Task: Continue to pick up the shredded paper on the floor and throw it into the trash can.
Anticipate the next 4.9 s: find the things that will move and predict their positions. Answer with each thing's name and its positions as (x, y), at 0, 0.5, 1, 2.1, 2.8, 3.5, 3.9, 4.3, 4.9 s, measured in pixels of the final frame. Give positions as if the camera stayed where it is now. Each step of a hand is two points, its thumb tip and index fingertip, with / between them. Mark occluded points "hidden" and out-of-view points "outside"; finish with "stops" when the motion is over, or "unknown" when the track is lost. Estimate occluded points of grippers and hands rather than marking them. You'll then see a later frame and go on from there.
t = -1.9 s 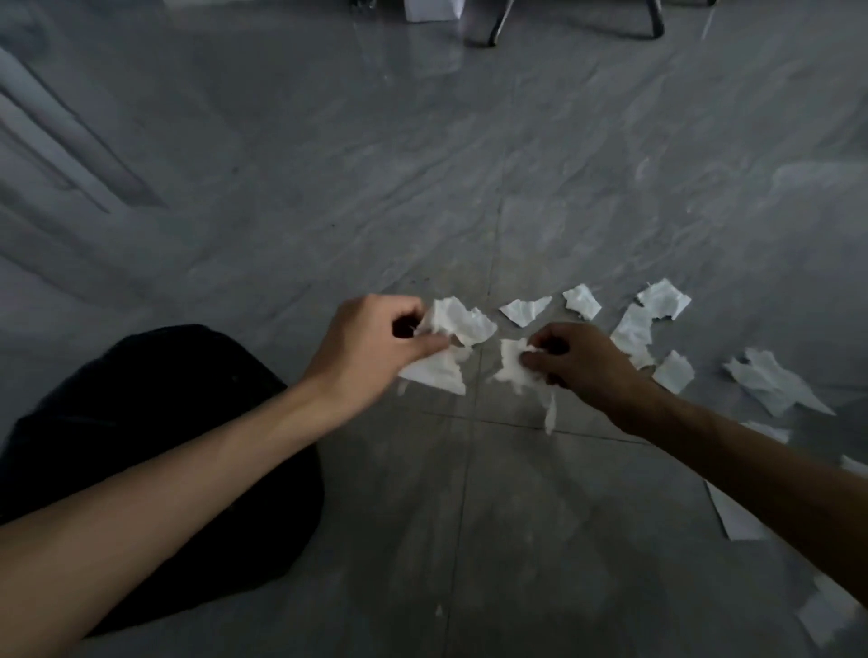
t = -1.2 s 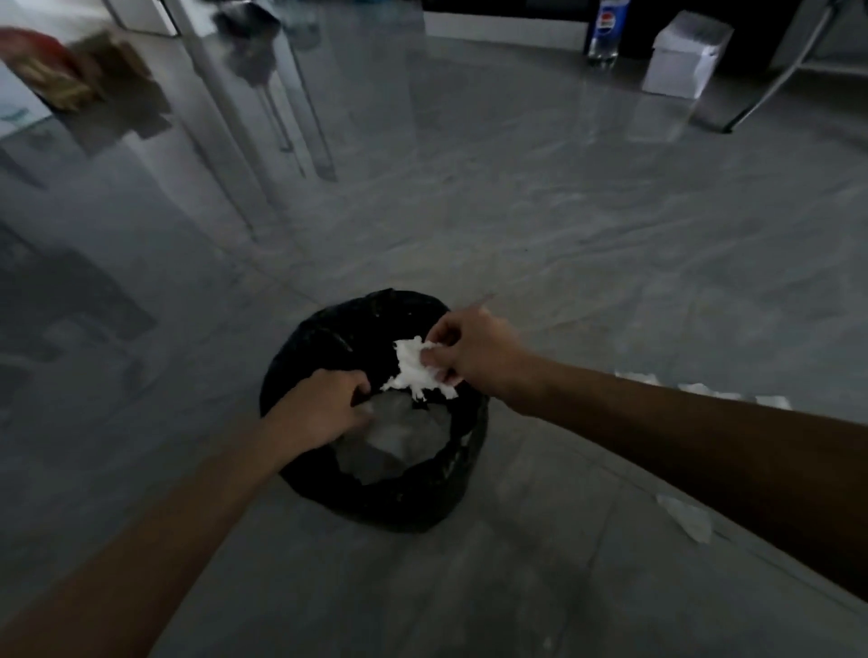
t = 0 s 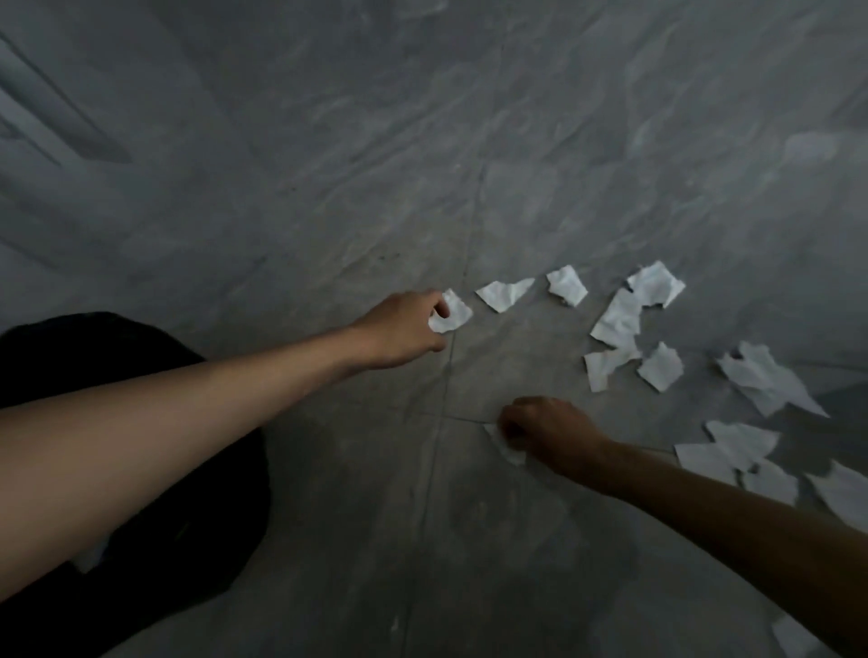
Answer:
small white paper scraps: (450, 312) (462, 316) (533, 308) outside hidden hidden hidden hidden hidden
small white paper scraps: (567, 285) (563, 291) (594, 316) (164, 357) hidden hidden hidden hidden hidden
rectangular white paper scrap: (707, 463) (707, 463) (707, 463) (707, 463) (707, 463) (707, 463) (707, 463) (717, 524) (768, 540)
long white paper strip: (796, 636) (796, 636) (796, 636) (796, 636) (796, 636) (796, 636) (796, 636) outside outside
left hand: (444, 339)/(446, 310) (455, 323)/(445, 325) (521, 317)/(515, 317) (65, 434)/(35, 455) (85, 389)/(97, 373) (641, 434)/(645, 404) (751, 529)/(740, 468) (727, 503)/(709, 494) (780, 507)/(778, 505)
right hand: (513, 441)/(509, 435) (571, 299)/(571, 298) (600, 322)/(602, 320) (177, 353)/(179, 346) (147, 381)/(136, 371) (791, 498)/(787, 484) (856, 582)/(867, 562) outside outside

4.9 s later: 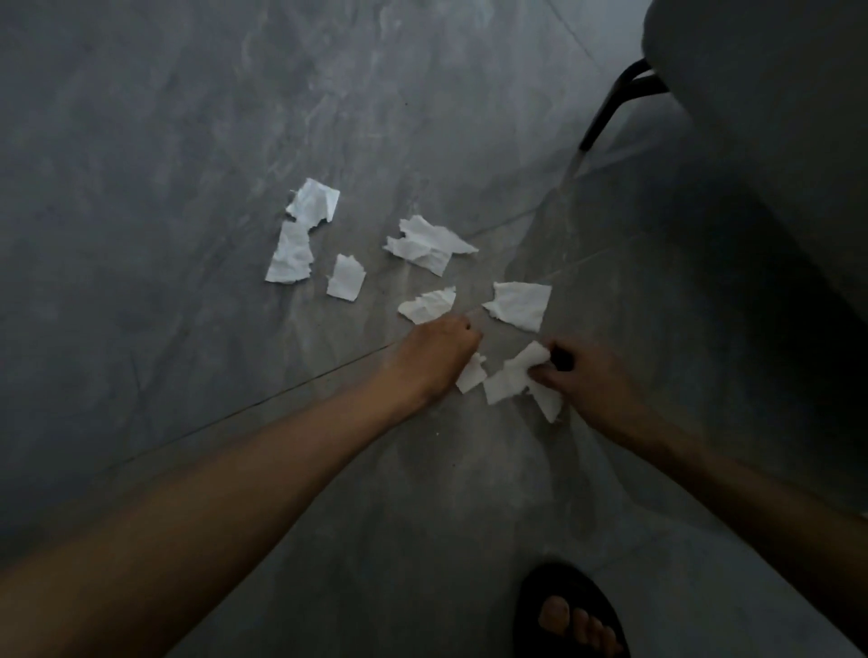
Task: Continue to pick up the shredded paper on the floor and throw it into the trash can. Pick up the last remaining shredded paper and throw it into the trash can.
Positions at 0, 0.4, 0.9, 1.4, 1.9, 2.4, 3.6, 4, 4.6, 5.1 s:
rectangular white paper scrap: (471, 373) (388, 361) outside outside hidden hidden hidden hidden hidden hidden
long white paper strip: (522, 377) (457, 384) outside hidden hidden hidden hidden hidden hidden hidden
small white paper scrap: (346, 278) (346, 278) (346, 278) (346, 278) (346, 278) (346, 278) (363, 286) (362, 300) outside outside
large jagged white paper scrap: (429, 244) (429, 244) (429, 244) (429, 244) (429, 244) (429, 244) (419, 243) (421, 267) outside outside
left hand: (464, 343)/(466, 341) (379, 338)/(375, 332) outside outside outside (122, 399)/(141, 366) (366, 281)/(356, 283) (356, 294)/(353, 295) outside outside
right hand: (530, 367)/(527, 359) (454, 384)/(448, 362) outside unknown

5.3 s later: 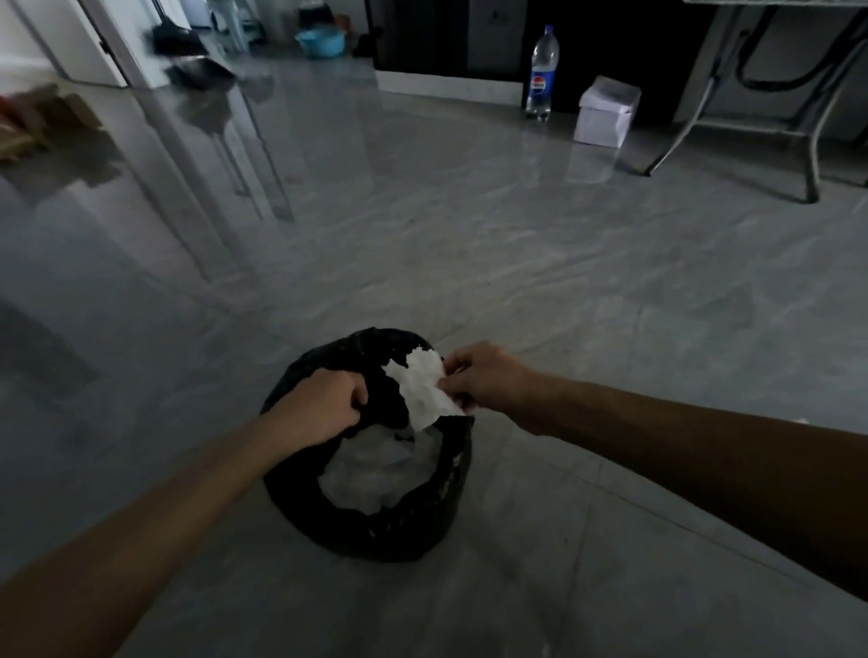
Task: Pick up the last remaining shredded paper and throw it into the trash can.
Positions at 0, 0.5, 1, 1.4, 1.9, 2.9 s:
oblong white paper scrap: (768, 455) (768, 455) (768, 455) (768, 455) (762, 453) (363, 437)
squarish white paper scrap: (801, 437) (801, 437) (801, 437) (793, 438) (803, 474) (422, 341)
left hand: (353, 408)/(363, 402) (525, 355)/(532, 348) (683, 424)/(686, 413) (769, 463)/(774, 442) (754, 447)/(751, 448) (366, 426)/(371, 425)
right hand: (439, 391)/(435, 392) (598, 410)/(584, 401) (814, 475)/(799, 464) (804, 461)/(798, 442) (812, 478)/(810, 480) (443, 339)/(431, 340)

